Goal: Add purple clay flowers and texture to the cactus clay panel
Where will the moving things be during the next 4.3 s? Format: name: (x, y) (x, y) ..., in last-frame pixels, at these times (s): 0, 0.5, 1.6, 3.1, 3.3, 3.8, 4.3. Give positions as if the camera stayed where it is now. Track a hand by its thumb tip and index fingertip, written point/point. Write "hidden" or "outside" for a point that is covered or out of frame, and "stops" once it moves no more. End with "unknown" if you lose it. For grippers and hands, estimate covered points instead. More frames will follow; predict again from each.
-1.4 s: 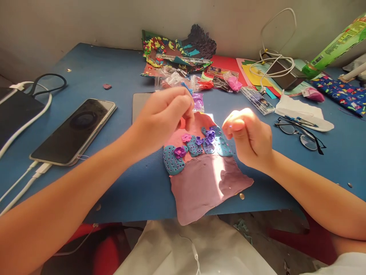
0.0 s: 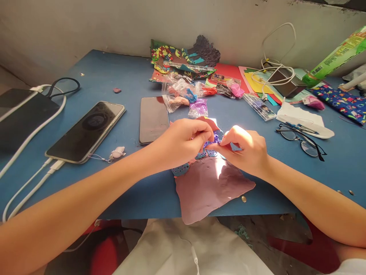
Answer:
left hand: (209, 137)/(211, 149) (217, 147)/(223, 150) (189, 128)/(187, 140) (182, 133)/(179, 142) (181, 134)/(179, 143) (182, 133)/(180, 143) (184, 129)/(188, 130)
right hand: (208, 146)/(225, 149) (213, 140)/(223, 147) (208, 139)/(207, 141) (219, 143)/(207, 143) (219, 143)/(206, 143) (216, 144)/(205, 143) (218, 137)/(208, 136)

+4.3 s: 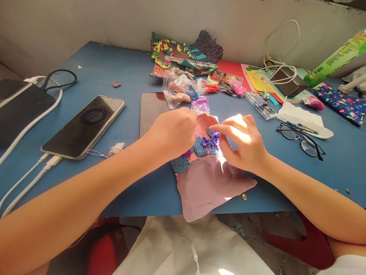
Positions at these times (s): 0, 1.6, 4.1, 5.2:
pink clay panel with blue cacti: (208, 166) (208, 166) (232, 157) (221, 164)
left hand: (185, 126)/(190, 127) (181, 112)/(184, 113) (182, 147)/(183, 158) (201, 148)/(199, 153)

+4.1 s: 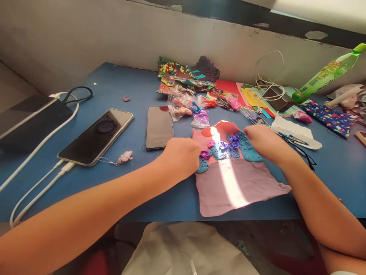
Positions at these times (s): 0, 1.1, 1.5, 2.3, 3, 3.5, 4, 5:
pink clay panel with blue cacti: (230, 166) (220, 172) (220, 172) (220, 172) (218, 174) stops
thin pink sculpting tool: hidden (244, 137) (237, 140) (233, 141) (248, 118) (238, 137) (240, 136) hidden
left hand: (185, 156)/(185, 166) (202, 157)/(200, 161) (202, 156)/(199, 161) (202, 157)/(198, 162) (199, 139)/(207, 140) (199, 130)/(192, 135) (205, 138)/(193, 142) (222, 143)/(227, 154)
right hand: (232, 134)/(235, 135) (234, 142)/(230, 153) (230, 144)/(225, 154) (226, 144)/(223, 154) (244, 119)/(252, 133) (232, 129)/(245, 144) (237, 122)/(243, 135) (221, 145)/(219, 144)

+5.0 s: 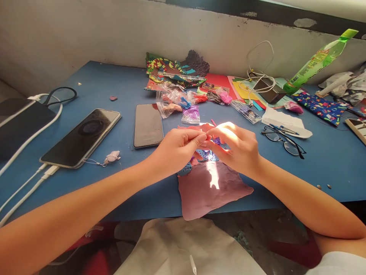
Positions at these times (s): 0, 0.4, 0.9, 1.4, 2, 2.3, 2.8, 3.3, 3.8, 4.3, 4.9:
small lump of purple clay: (204, 137) (202, 141) hidden hidden hidden hidden (196, 123) (196, 124) (196, 125) (194, 126) hidden
left hand: (208, 137)/(214, 148) (205, 141)/(208, 157) (222, 145)/(218, 149) (212, 140)/(214, 141) (198, 117)/(196, 134) (199, 119)/(194, 136) (199, 120)/(198, 138) (198, 120)/(198, 138) (199, 121)/(196, 140) (198, 120)/(196, 137) (196, 123)/(195, 139)
right hand: (207, 139)/(206, 138) (209, 144)/(203, 143) (209, 143)/(204, 139) (212, 143)/(204, 145) (207, 133)/(214, 138) (205, 143)/(221, 150) (205, 147)/(223, 158) (205, 153)/(223, 165) (202, 160)/(218, 171) (190, 172)/(193, 164) (190, 163)/(191, 164)

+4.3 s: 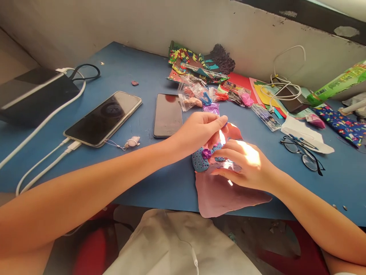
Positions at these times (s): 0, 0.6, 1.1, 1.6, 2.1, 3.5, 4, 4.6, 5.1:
left hand: (229, 117)/(227, 135) (225, 120)/(225, 136) (216, 134)/(208, 139) (225, 135)/(225, 148) (227, 144)/(231, 153) unknown
right hand: (212, 169)/(215, 161) (212, 161)/(214, 161) (219, 155)/(231, 158) (224, 152)/(245, 150) (226, 151)/(243, 144) (226, 147)/(223, 151) (215, 154)/(211, 159) (213, 155)/(210, 157) (216, 157)/(209, 157)

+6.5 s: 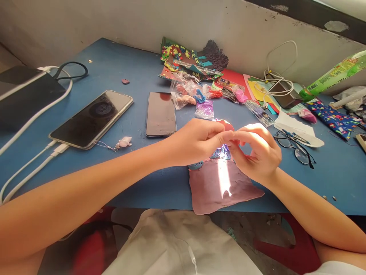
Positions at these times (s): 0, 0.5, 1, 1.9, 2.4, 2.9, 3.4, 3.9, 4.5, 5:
left hand: (234, 134)/(221, 155) (238, 139)/(222, 157) (215, 114)/(221, 119) (217, 118)/(203, 130) (207, 118)/(207, 123) (206, 120)/(206, 123) (198, 125)/(205, 133) (201, 126)/(194, 132) (201, 127)/(196, 135) (199, 123)/(196, 132)
right hand: (228, 140)/(225, 137) (232, 139)/(230, 142) (229, 132)/(231, 133) (234, 137)/(225, 139) (223, 138)/(235, 147) (217, 149)/(240, 156) (215, 145)/(227, 144) (219, 148)/(219, 147) (217, 143)/(216, 147) (215, 137)/(209, 140)

